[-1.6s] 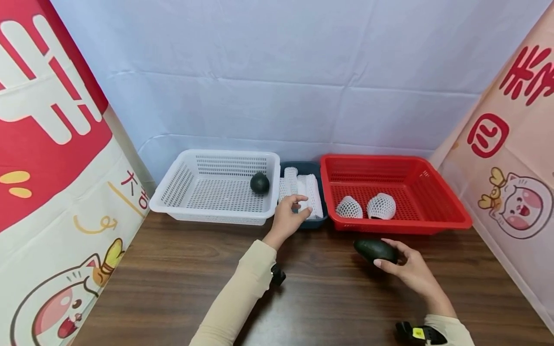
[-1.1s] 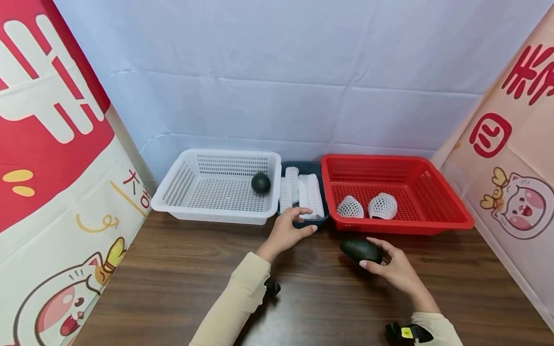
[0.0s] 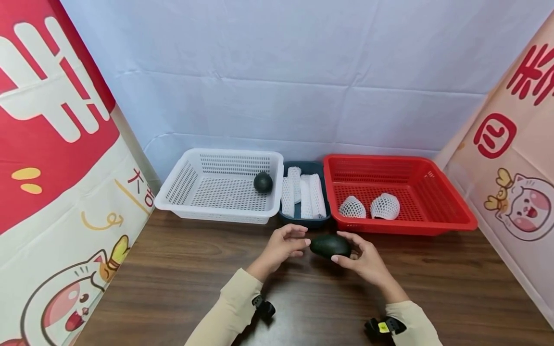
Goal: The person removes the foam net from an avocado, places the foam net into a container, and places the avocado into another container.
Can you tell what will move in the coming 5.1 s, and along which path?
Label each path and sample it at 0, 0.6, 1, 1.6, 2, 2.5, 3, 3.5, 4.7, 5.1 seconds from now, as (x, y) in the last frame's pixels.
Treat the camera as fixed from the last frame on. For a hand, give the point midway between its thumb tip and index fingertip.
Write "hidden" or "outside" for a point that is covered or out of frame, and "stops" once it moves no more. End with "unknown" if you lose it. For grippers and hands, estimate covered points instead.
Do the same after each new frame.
dark green avocado: (331, 246) (315, 243) (310, 243) (309, 243) (300, 235) (287, 221) (275, 212) (263, 201) (261, 198) (261, 197)
left hand: (315, 235) (314, 235) (312, 235) (312, 235) (304, 228) (292, 217) (281, 208) (269, 197) (262, 196) (266, 203)
right hand: (341, 244) (325, 241) (322, 241) (321, 240) (321, 240) (315, 234) (311, 231) (306, 226) (302, 226) (306, 228)

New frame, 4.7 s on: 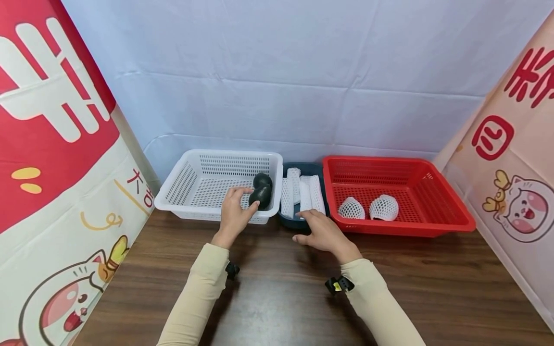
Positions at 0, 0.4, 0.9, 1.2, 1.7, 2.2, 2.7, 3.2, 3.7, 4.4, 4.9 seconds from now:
left hand: (262, 197) (266, 204) (274, 211) (282, 215) (300, 224) (310, 233) (315, 236) (320, 238) (324, 237) (329, 233) (329, 233)
right hand: (301, 226) (305, 229) (312, 228) (318, 227) (330, 219) (341, 214) (347, 210) (352, 207) (351, 206) (346, 208) (345, 208)

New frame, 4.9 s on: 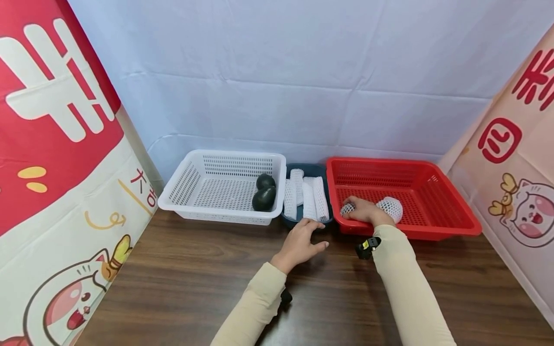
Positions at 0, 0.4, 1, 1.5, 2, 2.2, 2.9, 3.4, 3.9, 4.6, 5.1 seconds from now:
dark green avocado: (350, 210) (349, 207) (350, 200) (351, 201) (350, 201) (349, 203) (346, 211) (339, 220) (327, 230) (316, 239) (311, 244)
white foam net: (349, 210) (348, 207) (350, 199) (351, 199) (350, 200) (349, 201) (345, 211) (338, 219) (327, 230) (316, 240) (310, 245)
left hand: (332, 235) (330, 233) (326, 228) (327, 228) (319, 229) (317, 231) (309, 231) (307, 230) (310, 227) (307, 230) (308, 236)
right hand: (349, 210) (349, 207) (350, 196) (351, 198) (352, 200) (350, 203) (347, 212) (342, 217) (336, 225) (331, 234) (325, 237)

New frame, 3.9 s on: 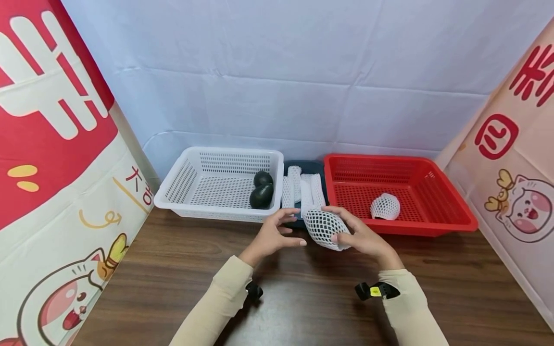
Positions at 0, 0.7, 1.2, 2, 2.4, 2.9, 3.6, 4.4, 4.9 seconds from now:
dark green avocado: (326, 228) (315, 236) (310, 241) (310, 245) (306, 243) (304, 240) (304, 243) (305, 249) (305, 249)
white foam net: (326, 228) (315, 237) (310, 242) (309, 245) (305, 243) (303, 240) (302, 243) (300, 249) (300, 249)
left hand: (308, 225) (306, 228) (306, 233) (307, 240) (302, 239) (300, 236) (299, 239) (298, 245) (297, 245)
right hand: (334, 222) (329, 232) (324, 235) (323, 238) (327, 237) (338, 240) (333, 242) (322, 249) (321, 251)

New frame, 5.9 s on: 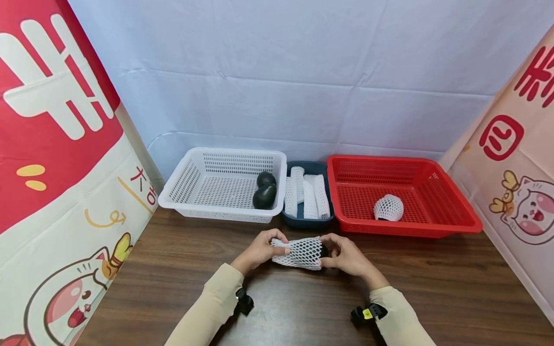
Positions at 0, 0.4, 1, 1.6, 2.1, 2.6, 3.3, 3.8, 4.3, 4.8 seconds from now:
left hand: (294, 247) (293, 247) (300, 249) (311, 252) (310, 252) (302, 251) (301, 252) (309, 254) stops

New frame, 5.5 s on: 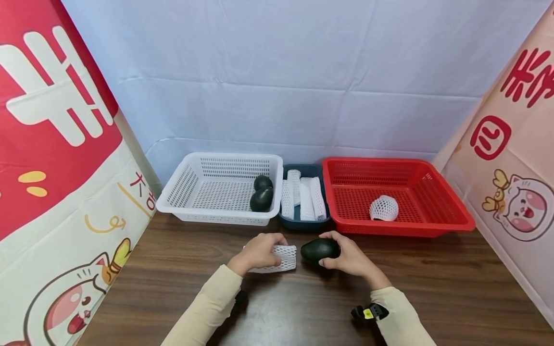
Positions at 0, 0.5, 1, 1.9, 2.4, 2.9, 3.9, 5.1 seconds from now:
dark green avocado: (320, 251) (321, 251) (327, 250) (331, 251) (337, 252) (345, 251) (346, 253) (334, 247)
white foam net: (280, 259) (284, 256) (274, 239) (269, 218) (288, 209) (295, 198) (294, 194) (294, 194)
left hand: (288, 254) (290, 250) (283, 229) (277, 205) (291, 200) (297, 193) (302, 193) (307, 227)
right hand: (326, 249) (326, 249) (333, 248) (337, 249) (343, 249) (351, 249) (351, 251) (340, 245)

